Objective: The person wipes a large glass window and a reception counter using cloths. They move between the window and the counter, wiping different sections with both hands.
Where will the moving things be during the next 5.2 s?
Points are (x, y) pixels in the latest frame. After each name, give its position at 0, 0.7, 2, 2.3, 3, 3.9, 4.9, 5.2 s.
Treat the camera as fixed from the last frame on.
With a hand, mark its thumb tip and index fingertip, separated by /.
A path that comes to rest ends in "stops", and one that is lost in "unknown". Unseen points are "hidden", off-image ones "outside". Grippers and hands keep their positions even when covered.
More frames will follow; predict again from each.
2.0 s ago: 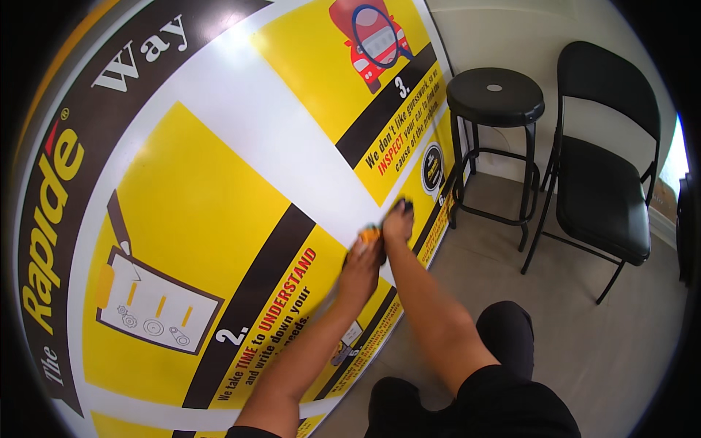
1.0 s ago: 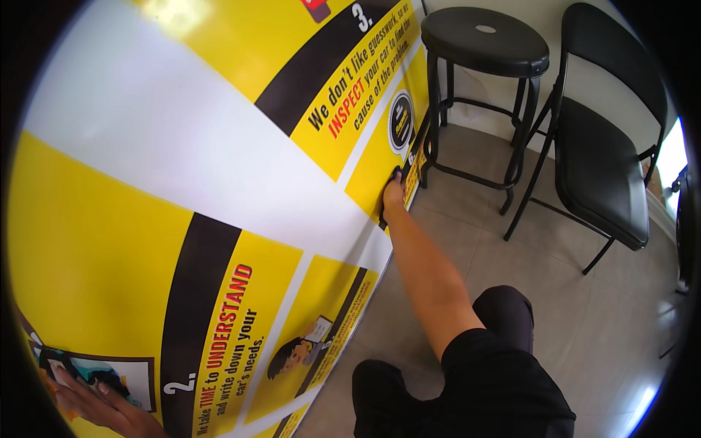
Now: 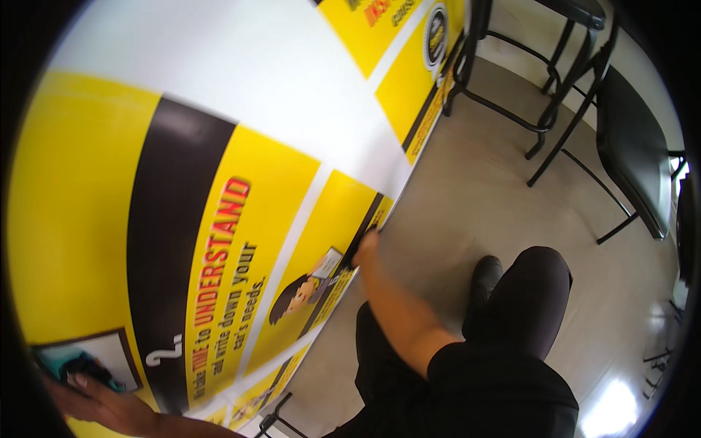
green and orange patchwork cloth: (77, 370) (145, 424) outside outside (275, 376) (138, 429) hidden outside
dark navy patchwork cloth: (361, 245) (226, 286) (260, 315) (352, 139) (333, 163) (121, 384) hidden hidden
right hand: (367, 231)/(356, 237) (215, 302)/(198, 267) (260, 322)/(237, 309) (350, 126)/(373, 109) (334, 149)/(345, 126) (123, 386)/(86, 376) unknown

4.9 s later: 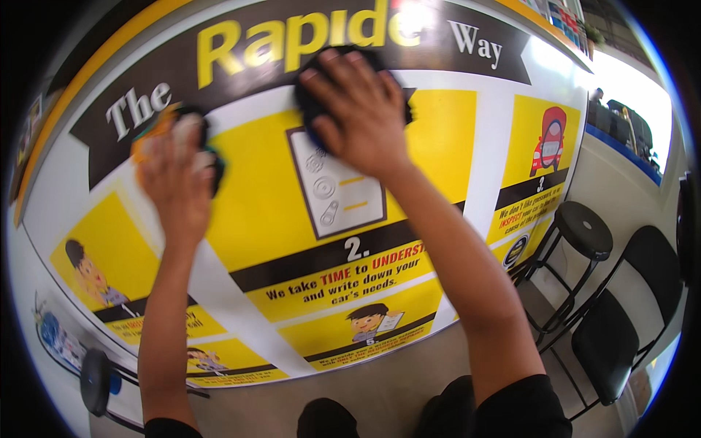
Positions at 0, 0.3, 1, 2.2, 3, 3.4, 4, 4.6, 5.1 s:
green and orange patchwork cloth: (179, 150) (66, 231) outside hidden hidden hidden hidden hidden hidden
dark navy patchwork cloth: (348, 96) (535, 79) outside hidden hidden hidden hidden hidden hidden
left hand: (206, 165)/(190, 128) (83, 227)/(73, 220) outside unknown
right hand: (331, 117)/(323, 75) (537, 74)/(549, 72) (531, 395)/(501, 412) unknown

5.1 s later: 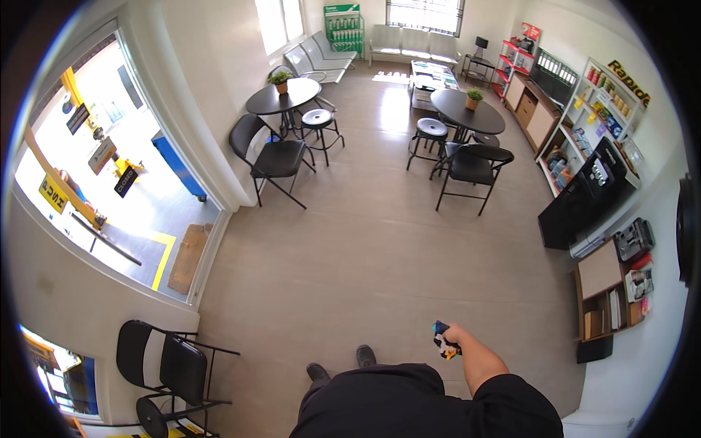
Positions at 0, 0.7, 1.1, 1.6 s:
green and orange patchwork cloth: (445, 343) (427, 357) (425, 357) (417, 333)
dark navy patchwork cloth: (442, 331) (431, 345) (426, 349) (411, 319)
left hand: (310, 388)/(308, 387) outside outside/(394, 431) (267, 385)/(266, 374)
right hand: (442, 339)/(441, 337) (424, 348)/(424, 345) (428, 360)/(426, 353) (414, 329)/(409, 321)

